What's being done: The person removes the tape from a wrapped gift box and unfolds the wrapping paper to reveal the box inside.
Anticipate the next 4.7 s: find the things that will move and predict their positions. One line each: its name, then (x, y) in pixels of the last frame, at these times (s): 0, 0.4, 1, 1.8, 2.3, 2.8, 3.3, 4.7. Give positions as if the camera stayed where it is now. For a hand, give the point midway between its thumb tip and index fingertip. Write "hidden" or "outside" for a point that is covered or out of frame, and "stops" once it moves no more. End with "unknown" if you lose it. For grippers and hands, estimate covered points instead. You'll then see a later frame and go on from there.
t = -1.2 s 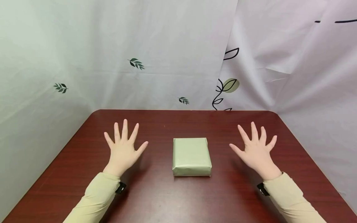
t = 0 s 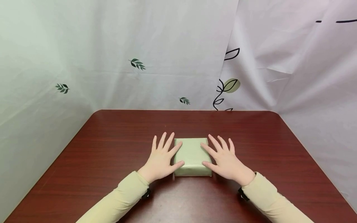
gift box wrapped in pale green paper: (192, 157) (192, 157) (192, 157) (190, 151) (194, 150) (191, 151) (190, 147) (189, 146)
left hand: (180, 153) (179, 164) (178, 165) (170, 137) (173, 140) (170, 139) (172, 139) (169, 130)
right hand: (200, 154) (197, 160) (201, 166) (203, 142) (206, 134) (204, 141) (202, 140) (209, 134)

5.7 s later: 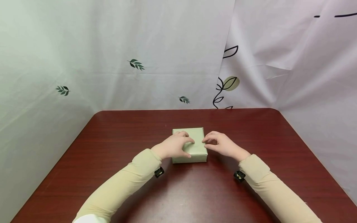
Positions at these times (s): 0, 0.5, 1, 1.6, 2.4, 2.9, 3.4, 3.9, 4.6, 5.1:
left hand: (190, 152) (190, 152) (190, 152) (190, 152) (190, 152) (196, 149) (205, 148) (205, 147) unknown
right hand: (202, 146) (201, 144) (202, 146) (203, 143) (204, 143) (206, 144) (212, 146) (220, 150) (222, 150) (213, 149)

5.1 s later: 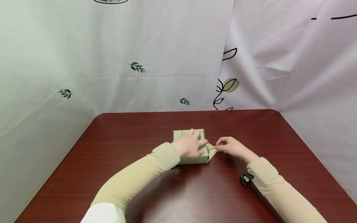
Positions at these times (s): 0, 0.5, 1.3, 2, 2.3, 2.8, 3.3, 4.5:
gift box wrapped in pale green paper: (190, 146) (190, 147) (189, 147) (192, 149) (194, 152) (196, 153) (196, 152) (199, 154)
left hand: (205, 148) (205, 146) (179, 144) (180, 151) (183, 155) (188, 146) (193, 143) (191, 147)
right hand: (214, 150) (206, 152) (204, 150) (203, 141) (200, 140) (199, 140) (201, 140) (200, 153)

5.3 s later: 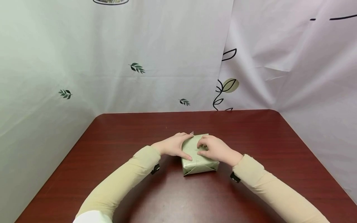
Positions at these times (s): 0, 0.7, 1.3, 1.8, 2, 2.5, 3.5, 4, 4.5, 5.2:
right hand: (196, 153) (197, 153) (197, 153) (198, 152) (199, 151) (200, 151) (206, 147) (213, 143) (218, 143) (219, 145)

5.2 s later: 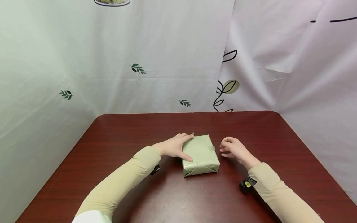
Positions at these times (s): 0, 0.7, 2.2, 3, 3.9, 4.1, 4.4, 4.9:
gift box wrapped in pale green paper: (200, 155) (200, 155) (203, 150) stops
left hand: (191, 149) (191, 149) (186, 146) stops
right hand: (219, 146) (206, 168) (217, 144) (214, 144) stops

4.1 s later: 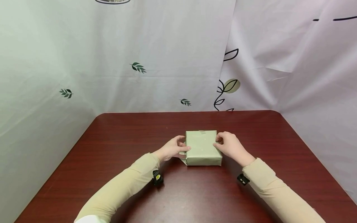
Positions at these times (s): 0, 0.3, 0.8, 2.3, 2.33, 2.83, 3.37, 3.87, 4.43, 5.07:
right hand: (214, 145) (215, 145) (215, 146) (220, 143) (220, 143) (223, 144) (231, 148) (237, 147) (230, 137) (207, 142)

